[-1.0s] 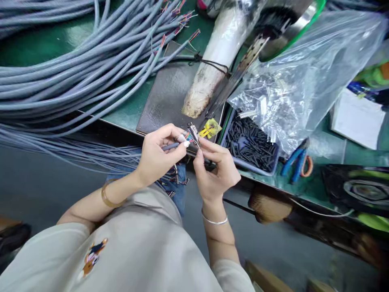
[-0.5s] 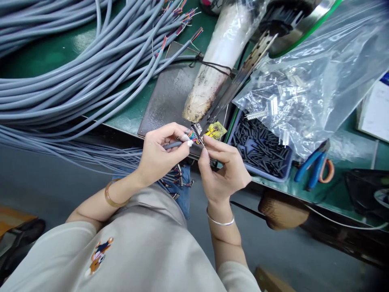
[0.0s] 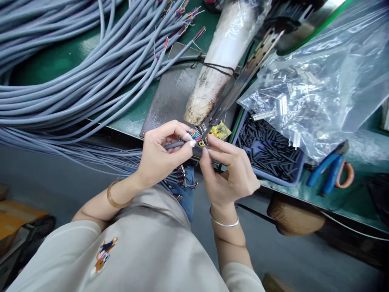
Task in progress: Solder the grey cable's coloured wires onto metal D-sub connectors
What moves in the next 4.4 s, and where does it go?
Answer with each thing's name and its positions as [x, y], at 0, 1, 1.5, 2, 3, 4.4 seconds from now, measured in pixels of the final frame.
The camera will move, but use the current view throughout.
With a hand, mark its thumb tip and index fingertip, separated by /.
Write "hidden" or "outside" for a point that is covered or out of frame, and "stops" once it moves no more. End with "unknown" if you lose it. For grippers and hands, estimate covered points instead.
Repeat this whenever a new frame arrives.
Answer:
grey cable with metal D-sub connector: [185, 142] [184, 144] [184, 143] [185, 166] [189, 181] [185, 169]
left hand: [195, 143]/[189, 146] [195, 144]/[188, 148] [195, 145]/[188, 147] [194, 172]/[193, 159] [203, 191]/[196, 191] [197, 174]/[192, 167]

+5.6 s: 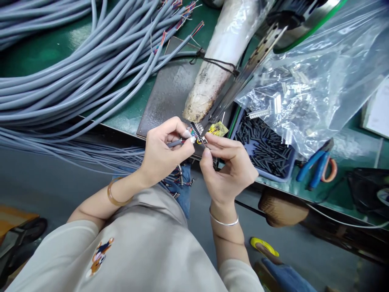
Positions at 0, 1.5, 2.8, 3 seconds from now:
grey cable with metal D-sub connector: [184, 140] [184, 145] [177, 166] [177, 165]
thin silver solder wire: hidden [218, 125] [228, 138] hidden
left hand: [195, 140]/[186, 143] [195, 145]/[191, 149] [183, 168]/[180, 167] [179, 167]/[177, 169]
right hand: [203, 150]/[204, 154] [200, 148]/[204, 153] [217, 176]/[218, 184] [207, 175]/[209, 181]

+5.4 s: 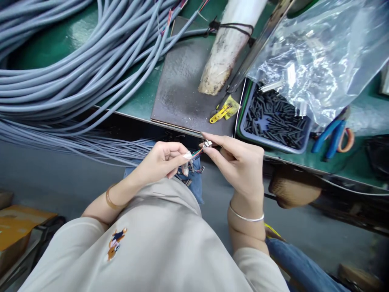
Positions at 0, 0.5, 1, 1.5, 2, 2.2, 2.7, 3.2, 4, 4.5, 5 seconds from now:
grey cable with loose coloured wires: hidden hidden [172, 104] [202, 137] [204, 138] [204, 138] [204, 140] [204, 139] [202, 142] [210, 144] [203, 139]
thin silver solder wire: [238, 114] [260, 122] [280, 118] hidden hidden hidden hidden hidden [243, 102] [246, 105] [231, 109]
left hand: [201, 160]/[189, 165] [173, 109]/[168, 110] [193, 110]/[182, 110] [220, 140]/[208, 143] [223, 147]/[208, 142] [225, 147]/[210, 145] [223, 149]/[210, 148] [223, 147]/[210, 143] [212, 144]/[211, 146] [212, 146]/[209, 150] [221, 149]/[206, 141]
right hand: [203, 151]/[203, 135] [277, 158]/[263, 145] [303, 157]/[315, 133] [224, 138]/[218, 138] [216, 136]/[213, 139] [216, 136]/[213, 140] [214, 137]/[213, 142] [217, 138]/[215, 140] [214, 139]/[216, 142] [217, 142]/[216, 145] [214, 136]/[213, 140]

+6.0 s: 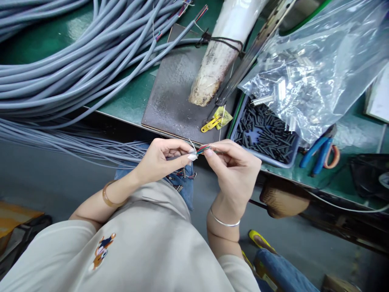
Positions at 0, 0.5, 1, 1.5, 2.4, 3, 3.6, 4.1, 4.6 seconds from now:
grey cable with loose coloured wires: [191, 152] [187, 152] [186, 154] [186, 153] [189, 149] [187, 147] [182, 150] stops
thin silver solder wire: [222, 120] [220, 121] [219, 121] [231, 127] [228, 120] [224, 119] [221, 119] stops
left hand: [204, 162]/[195, 159] [205, 161]/[196, 150] [206, 156]/[196, 158] [210, 158]/[192, 158] [206, 154]/[188, 153] [205, 154]/[189, 152] [193, 149]/[190, 148] [193, 155]/[191, 152] [193, 157]/[194, 152]
right hand: [204, 149]/[201, 149] [202, 149]/[201, 152] [205, 149]/[204, 155] [207, 159]/[202, 157] [217, 150]/[212, 147] [199, 150]/[196, 153] [200, 150]/[198, 155] [198, 149]/[198, 151] [201, 149]/[200, 152]

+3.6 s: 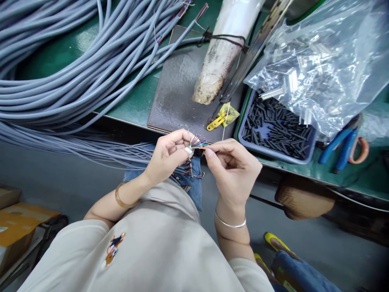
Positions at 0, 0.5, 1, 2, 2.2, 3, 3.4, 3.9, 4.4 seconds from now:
thin silver solder wire: [227, 117] [227, 117] [226, 118] [233, 125] [232, 125] [227, 118] stops
left hand: [199, 148]/[196, 147] [199, 154]/[197, 151] [200, 157]/[200, 152] [203, 154]/[203, 148] [198, 155]/[197, 151] [215, 159]/[203, 151] [215, 156]/[199, 154] [213, 157]/[201, 156] [215, 157]/[198, 160]
right hand: [206, 148]/[205, 154] [204, 148]/[204, 150] [207, 148]/[206, 150] [198, 161]/[197, 159] [192, 166]/[190, 163] [208, 149]/[208, 153] [208, 149]/[206, 146] [208, 150]/[206, 152] [207, 152]/[206, 151]

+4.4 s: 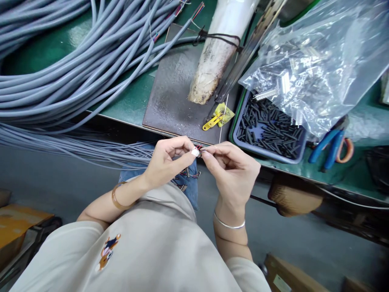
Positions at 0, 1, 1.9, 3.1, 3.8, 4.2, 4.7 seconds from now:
grey cable with loose coloured wires: [191, 151] [191, 149] [189, 147] [191, 150] [189, 157] [189, 153] [192, 165]
thin silver solder wire: [223, 119] [220, 120] [221, 119] [224, 120] [232, 121] [234, 128] [285, 140]
left hand: [210, 157]/[193, 160] [212, 157]/[195, 152] [209, 155]/[192, 151] [202, 150]/[199, 154] [209, 161]/[196, 164] [207, 161]/[189, 160] [209, 173]/[216, 178]
right hand: [203, 151]/[201, 151] [201, 151]/[200, 150] [200, 149]/[199, 152] [210, 152]/[205, 144] [209, 153]/[204, 162] [200, 161]/[193, 151] [261, 188]/[256, 177]

